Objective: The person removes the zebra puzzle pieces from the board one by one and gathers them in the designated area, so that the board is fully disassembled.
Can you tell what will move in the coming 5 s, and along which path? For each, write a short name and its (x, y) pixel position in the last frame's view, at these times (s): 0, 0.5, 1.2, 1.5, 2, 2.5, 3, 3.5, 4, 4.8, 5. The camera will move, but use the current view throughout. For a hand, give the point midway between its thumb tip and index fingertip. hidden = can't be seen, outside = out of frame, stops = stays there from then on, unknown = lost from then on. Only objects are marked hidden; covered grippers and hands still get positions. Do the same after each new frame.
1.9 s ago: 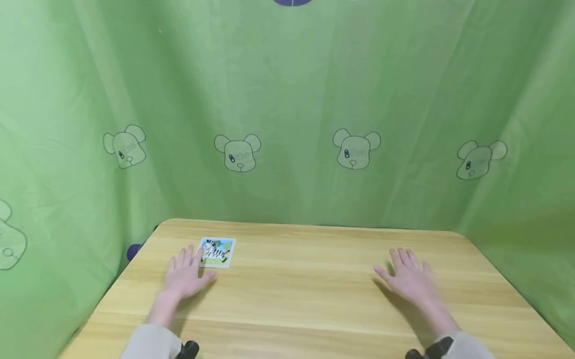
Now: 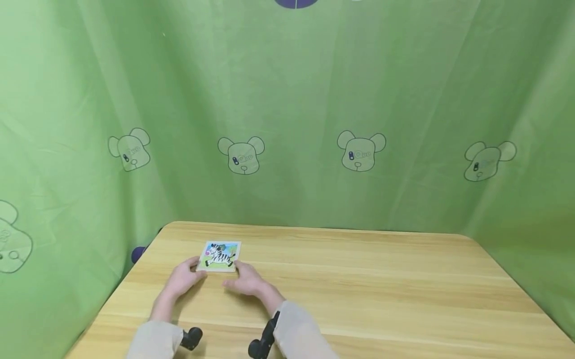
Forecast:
wooden zebra puzzle board: (219, 256) (231, 258) (264, 262) (278, 267) (298, 281) (312, 295) (315, 300) stops
left hand: (217, 263) (226, 264) (262, 271) (275, 276) (295, 292) (306, 307) (309, 312) (315, 307) (320, 323) stops
right hand: (244, 270) (260, 266) (296, 272) (312, 279) (333, 296) (348, 313) (352, 318) (344, 284) (317, 281) (313, 284) (313, 284)

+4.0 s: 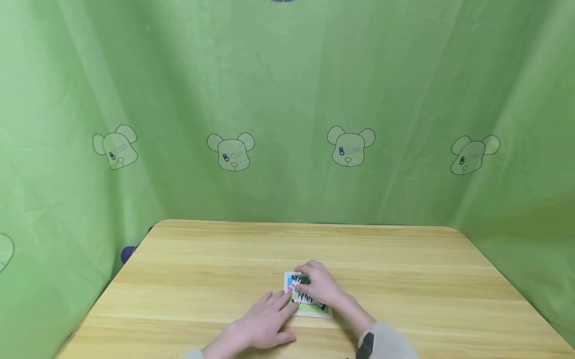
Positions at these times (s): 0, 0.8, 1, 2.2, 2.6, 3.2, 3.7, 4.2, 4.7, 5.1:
blue zebra head puzzle piece: (294, 280) (294, 279) (294, 280) (353, 268) (353, 270) (348, 270) stops
right hand: (309, 276) (305, 279) (305, 279) (364, 263) (365, 265) (360, 266) (359, 261) (327, 266) (318, 279) (318, 279)

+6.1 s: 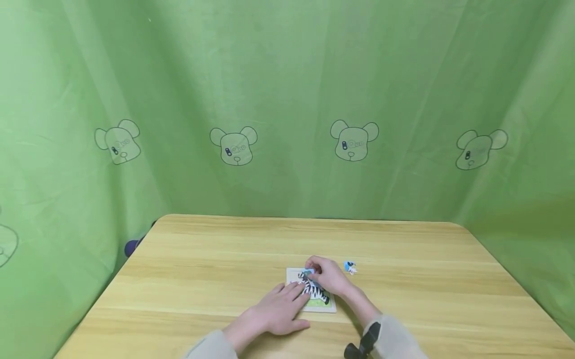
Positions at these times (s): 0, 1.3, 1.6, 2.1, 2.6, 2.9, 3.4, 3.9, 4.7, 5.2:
zebra mane and tree puzzle piece: (307, 273) (349, 262) (362, 263) (366, 267) stops
right hand: (321, 271) (364, 258) (378, 260) (382, 261) (382, 259) (372, 253) (343, 260) (332, 272) stops

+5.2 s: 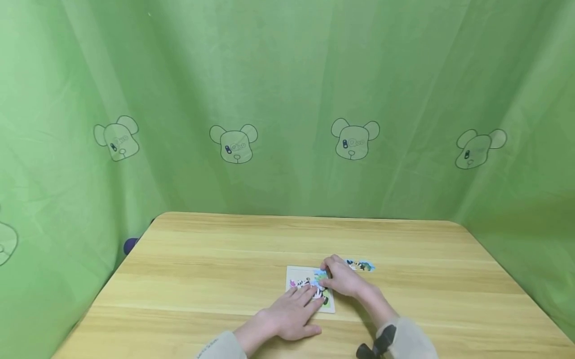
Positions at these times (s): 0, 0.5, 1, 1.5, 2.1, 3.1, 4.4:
blue and green corner puzzle piece: (321, 274) (319, 274) (341, 270) (377, 267) (380, 267) (375, 265) (381, 267)
right hand: (333, 275) (332, 272) (354, 266) (389, 263) (395, 264) (392, 257) (309, 282)

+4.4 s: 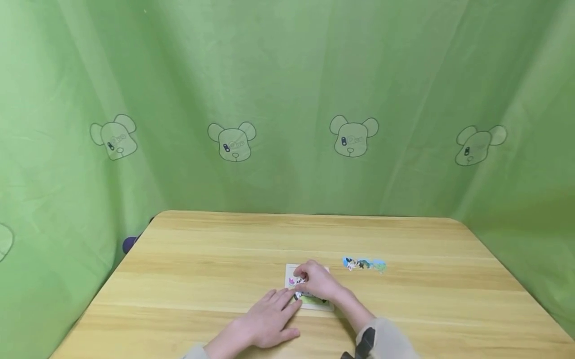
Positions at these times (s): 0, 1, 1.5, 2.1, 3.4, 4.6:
pink zebra muzzle puzzle piece: (295, 282) (296, 281) (303, 275) (345, 278) (352, 277) (354, 278)
left hand: (315, 313) (313, 314) (313, 313) (313, 314) (314, 313) (327, 320)
right hand: (308, 280) (306, 277) (312, 272) (356, 273) (366, 267) (320, 282)

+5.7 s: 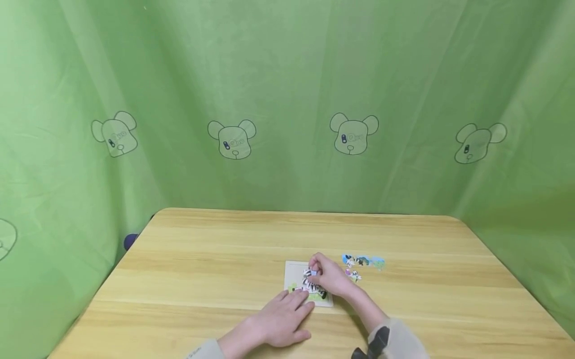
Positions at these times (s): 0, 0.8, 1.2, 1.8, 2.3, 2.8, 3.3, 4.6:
striped zebra body puzzle piece: (310, 278) (314, 273) (314, 274) (332, 266) (372, 272) (372, 279) (365, 282) (368, 279)
right hand: (322, 272) (325, 268) (325, 268) (342, 260) (381, 265) (382, 272) (363, 267) (327, 280)

